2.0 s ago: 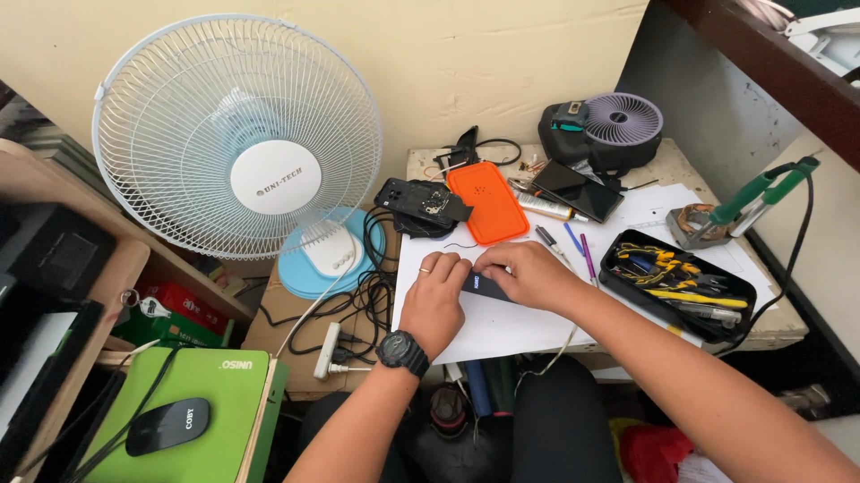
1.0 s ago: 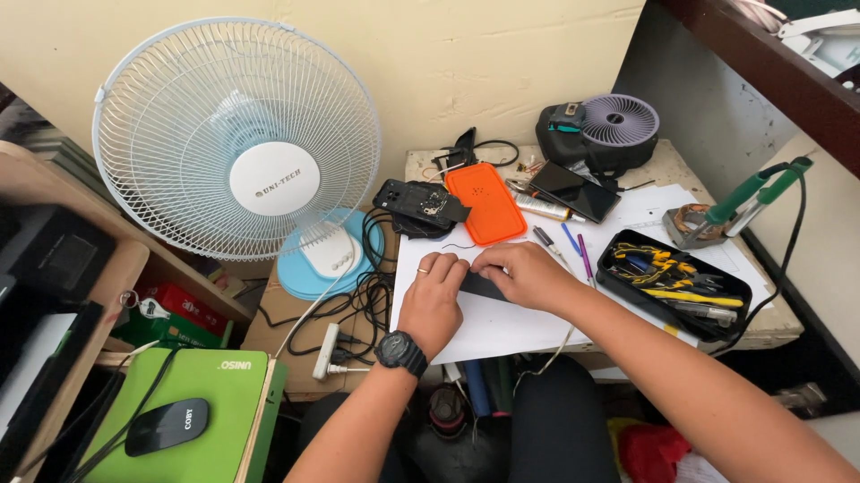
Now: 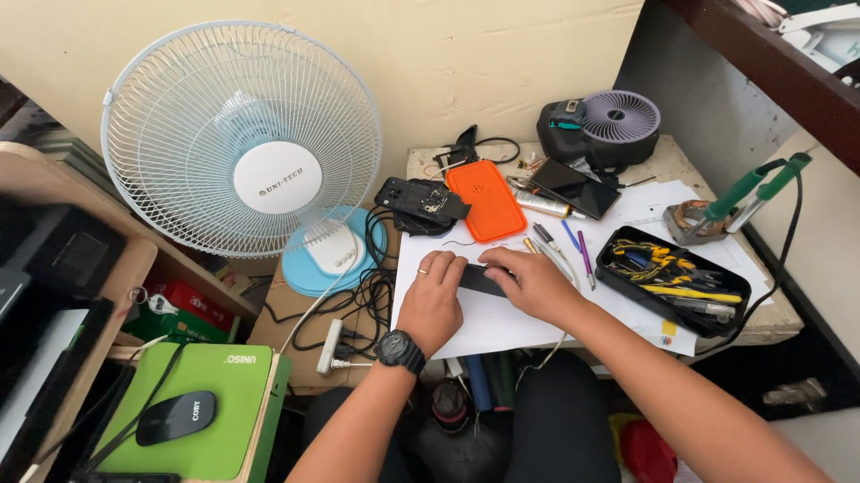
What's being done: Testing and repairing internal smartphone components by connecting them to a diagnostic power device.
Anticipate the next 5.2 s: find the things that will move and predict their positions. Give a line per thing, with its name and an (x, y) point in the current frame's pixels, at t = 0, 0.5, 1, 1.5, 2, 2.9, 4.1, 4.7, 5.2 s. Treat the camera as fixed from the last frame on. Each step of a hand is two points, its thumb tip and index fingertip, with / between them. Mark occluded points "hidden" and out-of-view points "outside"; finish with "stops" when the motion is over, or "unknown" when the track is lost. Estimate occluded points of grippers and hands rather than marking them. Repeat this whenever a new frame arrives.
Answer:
right hand: (490, 269)/(477, 259) (494, 266)/(476, 258) (496, 268)/(474, 265) (498, 271)/(475, 265) (498, 272)/(475, 267) (497, 271)/(474, 267) (500, 268)/(476, 262) (503, 267)/(486, 253) (526, 272)/(508, 264)

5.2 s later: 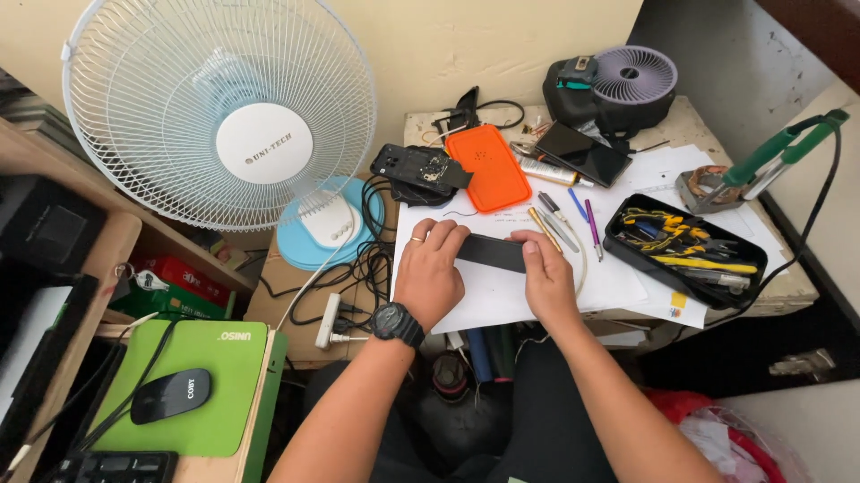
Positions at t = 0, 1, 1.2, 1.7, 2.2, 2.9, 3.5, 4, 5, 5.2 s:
right hand: (532, 241)/(513, 234) (532, 244)/(513, 240) (532, 245)/(513, 242) (531, 245)/(512, 243) (531, 246)/(511, 243) (531, 245)/(512, 243) (532, 246)/(513, 243) (531, 249)/(513, 246) (541, 203)/(546, 197) (548, 203)/(548, 201)

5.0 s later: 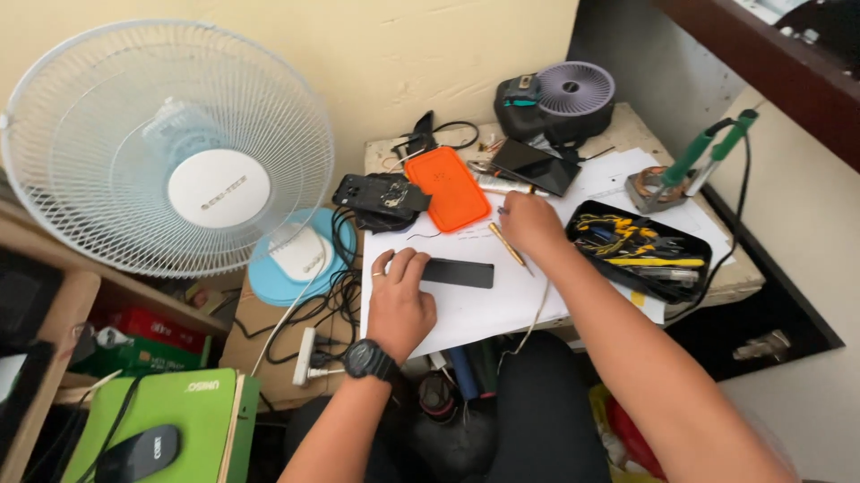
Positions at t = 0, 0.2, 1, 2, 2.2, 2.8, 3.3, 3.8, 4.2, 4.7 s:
USB power tester with white cable: (507, 212) (503, 215) (519, 266) (519, 280) stops
right hand: (502, 217)/(507, 211) (508, 217)/(509, 214) (534, 270)/(521, 257) (516, 286)/(510, 273) (515, 287)/(509, 274) (517, 286)/(511, 272) (517, 279)/(513, 266) (509, 282)/(509, 266) (509, 288)/(506, 274) (511, 287)/(505, 275)

